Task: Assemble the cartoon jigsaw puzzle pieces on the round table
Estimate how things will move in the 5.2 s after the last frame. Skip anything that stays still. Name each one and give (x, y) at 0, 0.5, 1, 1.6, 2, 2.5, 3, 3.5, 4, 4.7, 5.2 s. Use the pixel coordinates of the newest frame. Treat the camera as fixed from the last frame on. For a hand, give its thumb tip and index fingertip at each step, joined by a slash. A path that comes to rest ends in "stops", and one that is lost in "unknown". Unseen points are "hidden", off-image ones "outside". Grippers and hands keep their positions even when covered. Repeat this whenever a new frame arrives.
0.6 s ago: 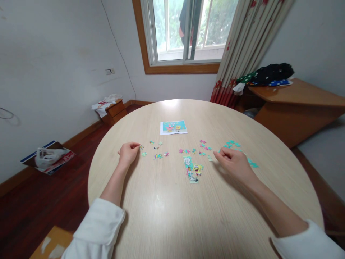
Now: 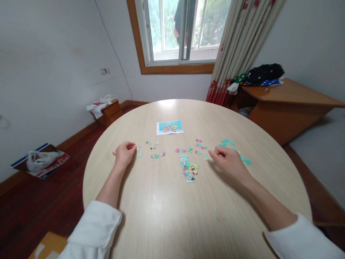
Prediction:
pale green jigsaw piece: hidden hidden hidden hidden hidden hidden hidden hidden (225, 152) (223, 144) (210, 143)
right hand: (210, 151)/(222, 160) (210, 151)/(222, 160) (209, 150)/(222, 160) (209, 149)/(222, 160) (214, 149)/(226, 158) (236, 142)/(244, 153) (226, 153)/(227, 152) (225, 154)/(227, 155) (223, 154)/(226, 155) (224, 147)/(220, 144) (212, 142)/(209, 142)

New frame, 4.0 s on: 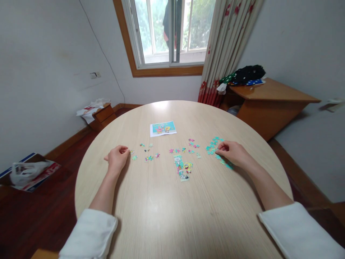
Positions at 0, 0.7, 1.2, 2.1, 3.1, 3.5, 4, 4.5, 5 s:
pale green jigsaw piece: (217, 150) (214, 142) (202, 141) stops
right hand: (215, 152)/(217, 152) (215, 144)/(212, 142) (204, 141)/(201, 140) (202, 142)/(202, 140) (201, 140)/(201, 143) stops

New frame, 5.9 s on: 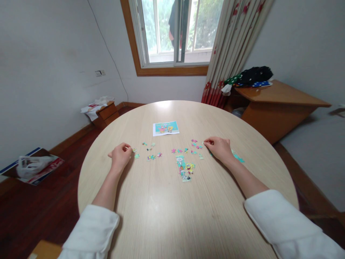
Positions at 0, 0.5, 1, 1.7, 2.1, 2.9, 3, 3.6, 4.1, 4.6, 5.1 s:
yellow-green jigsaw piece: (133, 150) (133, 150) (134, 150) (134, 150) (134, 150) (136, 150) (139, 148) (178, 152) stops
teal jigsaw piece: (186, 150) (186, 150) (186, 150) (186, 150) (187, 150) (185, 150) (183, 152) (181, 153) stops
left hand: (130, 148)/(131, 150) (130, 148)/(131, 149) (130, 148)/(131, 150) (130, 148)/(132, 150) (131, 148)/(132, 150) (134, 146)/(135, 147) (139, 144)/(140, 145) (178, 153)/(181, 152) (174, 154)/(179, 151) (174, 154)/(178, 153) (177, 157)/(177, 152)
right hand: (204, 141)/(204, 144) (204, 142)/(204, 144) (206, 142)/(204, 144) (187, 151)/(184, 151) (187, 151)/(188, 151) (186, 153)/(185, 151) (185, 152)/(185, 153) (179, 153)/(182, 154) (179, 155)/(180, 157) (179, 155)/(179, 151) (179, 155)/(179, 152)

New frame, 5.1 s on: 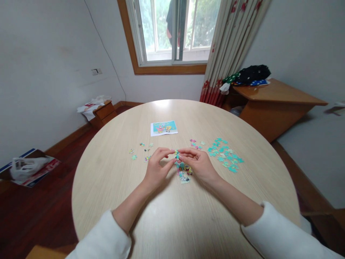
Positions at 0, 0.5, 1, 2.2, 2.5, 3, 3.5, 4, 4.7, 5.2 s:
yellow-green jigsaw piece: (176, 155) (166, 150) (172, 151) (176, 153) stops
left hand: (175, 158)/(176, 153) (166, 150)/(166, 148) (172, 153)/(170, 149) (175, 159)/(176, 153) (175, 160)/(175, 154) (175, 160)/(174, 157) (175, 160)/(173, 153) stops

